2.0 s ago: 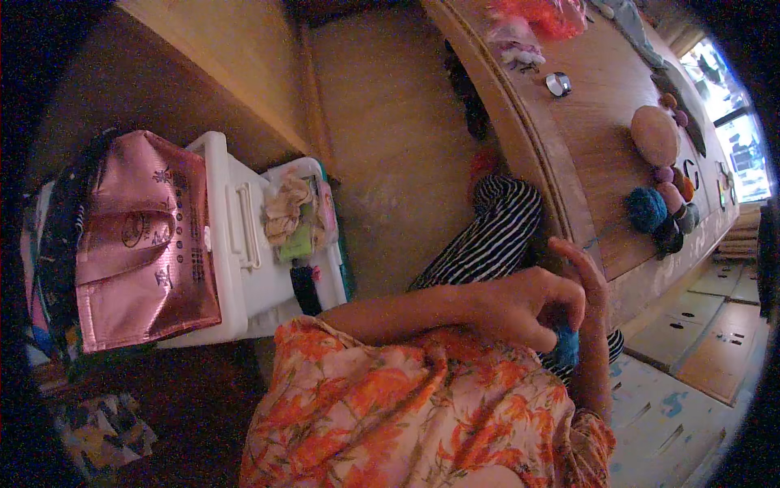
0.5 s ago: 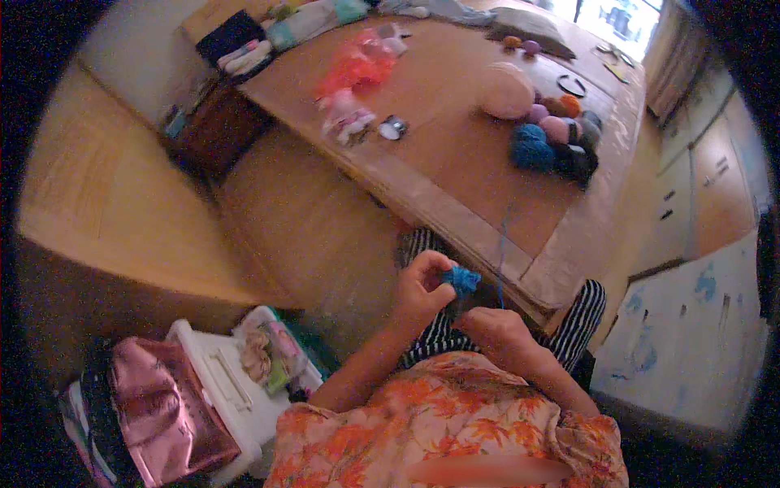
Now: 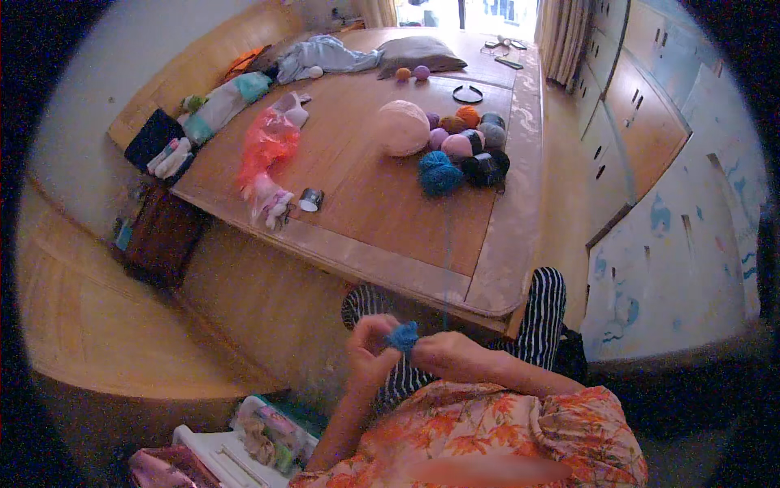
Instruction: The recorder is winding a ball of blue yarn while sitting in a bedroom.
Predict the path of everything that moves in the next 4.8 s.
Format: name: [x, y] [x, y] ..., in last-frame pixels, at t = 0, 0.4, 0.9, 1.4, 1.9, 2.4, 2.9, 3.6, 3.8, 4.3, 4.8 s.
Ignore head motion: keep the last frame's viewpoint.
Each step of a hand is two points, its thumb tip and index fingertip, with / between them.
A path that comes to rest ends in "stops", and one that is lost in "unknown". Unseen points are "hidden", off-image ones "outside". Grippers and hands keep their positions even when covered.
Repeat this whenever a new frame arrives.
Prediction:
small blue yarn ball: [403, 337] [413, 335] [420, 340] [417, 340] [417, 341] [427, 337] [421, 337] [416, 329] [428, 347] [420, 336] [417, 332]
left hand: [401, 349]/[393, 329] [414, 342]/[406, 322] [419, 349]/[414, 327] [422, 351]/[419, 334] [417, 351]/[413, 329] [426, 344]/[421, 325] [422, 346]/[419, 325] [406, 335]/[403, 315] [426, 358]/[428, 337] [418, 344]/[413, 325] [416, 339]/[408, 318]
right hand: [422, 357]/[421, 352] [433, 332]/[432, 328] [432, 320]/[430, 316] [430, 328]/[429, 323] [434, 331]/[432, 326] [438, 323]/[437, 319] [441, 328]/[438, 323] [432, 357]/[431, 353] [437, 329]/[437, 326] stops

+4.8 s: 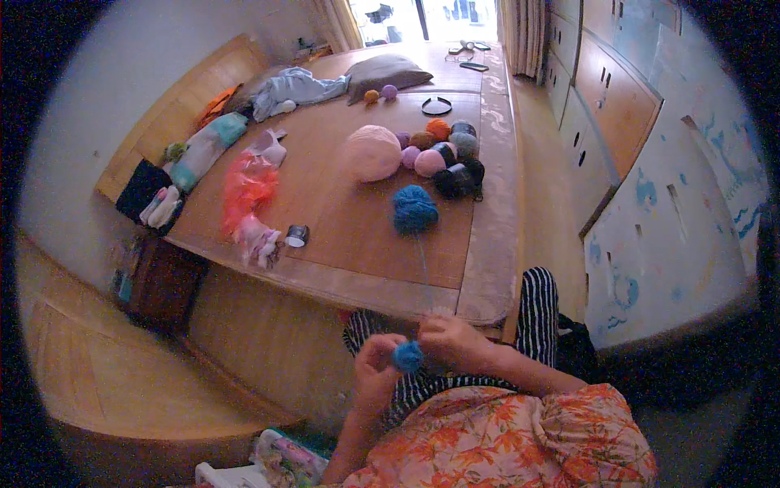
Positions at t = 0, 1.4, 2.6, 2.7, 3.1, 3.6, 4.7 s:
small blue yarn ball: [407, 356] [423, 374] [407, 354] [423, 374] [418, 364] [428, 371] [407, 362]
left hand: [408, 363]/[396, 343] [418, 383]/[413, 364] [400, 366]/[393, 348] [415, 385]/[412, 364] [411, 371]/[406, 353] [418, 376]/[413, 362] [413, 370]/[402, 351]
right hand: [430, 347]/[425, 342] [426, 350]/[421, 347] [429, 384]/[425, 380] [427, 366]/[423, 362] [436, 376]/[429, 373] [434, 357]/[432, 354] [428, 352]/[424, 346]

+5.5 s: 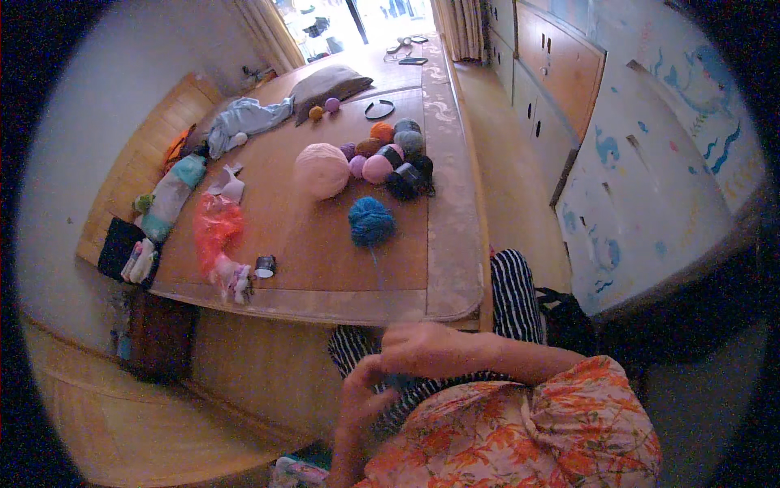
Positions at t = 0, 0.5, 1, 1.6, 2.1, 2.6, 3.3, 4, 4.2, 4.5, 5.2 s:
small blue yarn ball: [397, 383] [402, 379] [402, 370] [412, 459] [363, 392] [385, 392] [372, 363] [397, 384] [358, 360] [400, 390] [365, 350]
loose blue yarn skein: [370, 221] [370, 221] [370, 221] [361, 241] [373, 237] stops
left hand: [401, 384]/[388, 366] [399, 386]/[387, 372] [395, 375]/[388, 359] [398, 455]/[411, 431] [370, 394]/[357, 374] [392, 389]/[377, 375] [372, 374]/[354, 359] [394, 391]/[381, 374] [365, 372]/[348, 358] [396, 394]/[378, 377] [370, 361]/[342, 330]
right hand: [398, 370]/[398, 365] [400, 360]/[398, 354] [408, 355]/[406, 351] [378, 254]/[357, 248] [394, 390]/[387, 383] [395, 358]/[389, 354] [404, 390]/[401, 386] [396, 369]/[394, 364] [408, 399]/[402, 395] [400, 369]/[395, 364] [402, 399]/[397, 396]

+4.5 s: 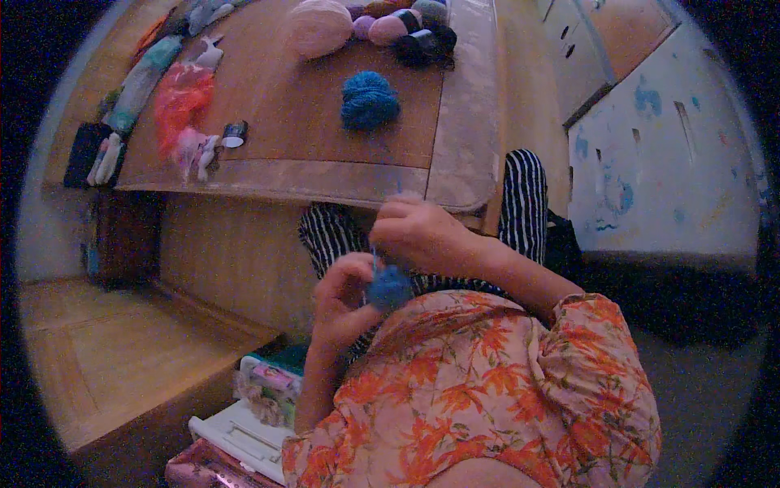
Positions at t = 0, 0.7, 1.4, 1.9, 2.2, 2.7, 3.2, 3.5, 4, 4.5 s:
small blue yarn ball: [389, 288] [348, 234] [369, 278] [370, 269] [358, 252] [340, 253] [350, 250] [381, 272] [379, 275] [388, 272]
left hand: [382, 293]/[363, 270] [353, 248]/[322, 207] [359, 278]/[333, 229] [370, 278]/[362, 251] [362, 266]/[349, 243] [348, 266]/[330, 250] [359, 267]/[337, 248] [379, 286]/[365, 261] [379, 294]/[363, 260] [386, 284]/[375, 257]
right hand: [389, 261]/[384, 254] [388, 299]/[383, 294] [362, 250]/[363, 244] [375, 234]/[375, 232] [390, 291]/[387, 288] [391, 276]/[387, 275] [397, 269]/[389, 267] [385, 238]/[381, 233] [381, 235]/[381, 232] [392, 242]/[389, 241]

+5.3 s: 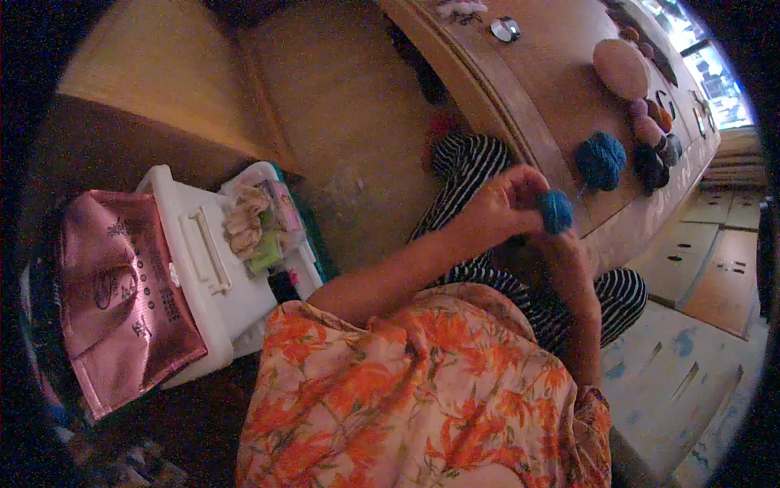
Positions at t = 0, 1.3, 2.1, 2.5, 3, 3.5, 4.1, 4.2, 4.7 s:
small blue yarn ball: [555, 211] [535, 217] [566, 311] [570, 361] [567, 332] [571, 269] [559, 232] [557, 223] [559, 273]
loose blue yarn skein: [601, 161] [601, 161] [606, 148] [628, 134] stops
left hand: [538, 227]/[545, 195] [524, 226]/[537, 206] [549, 314]/[581, 300] [553, 375]/[588, 351] [550, 346]/[592, 314] [558, 275]/[584, 249] [555, 244]/[565, 215] [554, 233]/[560, 204] [546, 282]/[568, 251]
right hand: [546, 244]/[548, 241] [547, 250]/[552, 246] [586, 177]/[582, 152] [576, 176]/[586, 151] [541, 249]/[545, 243] [553, 262]/[560, 232] [543, 258]/[535, 247] [529, 266]/[528, 254] [557, 252]/[557, 249]

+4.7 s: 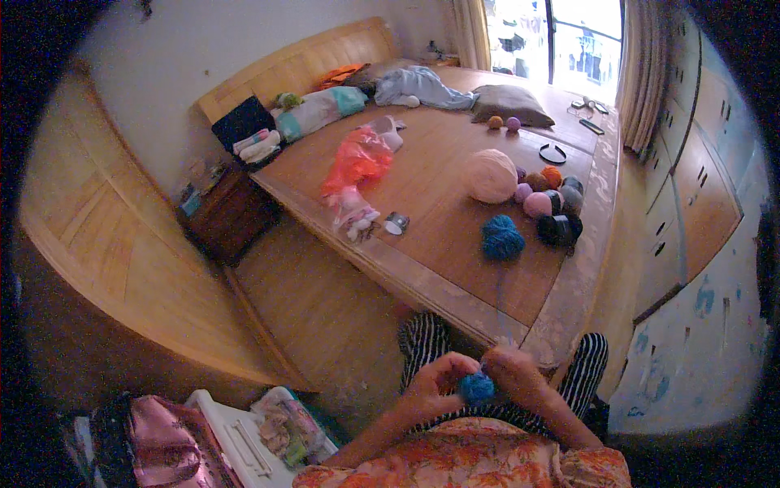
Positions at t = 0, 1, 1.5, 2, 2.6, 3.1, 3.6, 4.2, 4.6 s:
small blue yarn ball: [477, 388] [460, 366] [459, 363] [458, 361] [469, 370] [462, 364] [478, 385] [470, 380] [476, 403]
left hand: [470, 399]/[473, 370] [456, 376]/[453, 352] [457, 373]/[452, 349] [458, 371]/[457, 346] [465, 379]/[466, 351] [457, 373]/[453, 346] [470, 395]/[473, 365] [462, 393]/[464, 363] [466, 407]/[473, 383]
right hand: [485, 371]/[483, 369] [472, 388]/[475, 386] [469, 392]/[468, 386] [470, 391]/[467, 384] [468, 395]/[467, 387] [467, 404]/[467, 399] [489, 371]/[489, 369] [479, 385]/[476, 379] [487, 385]/[486, 382]

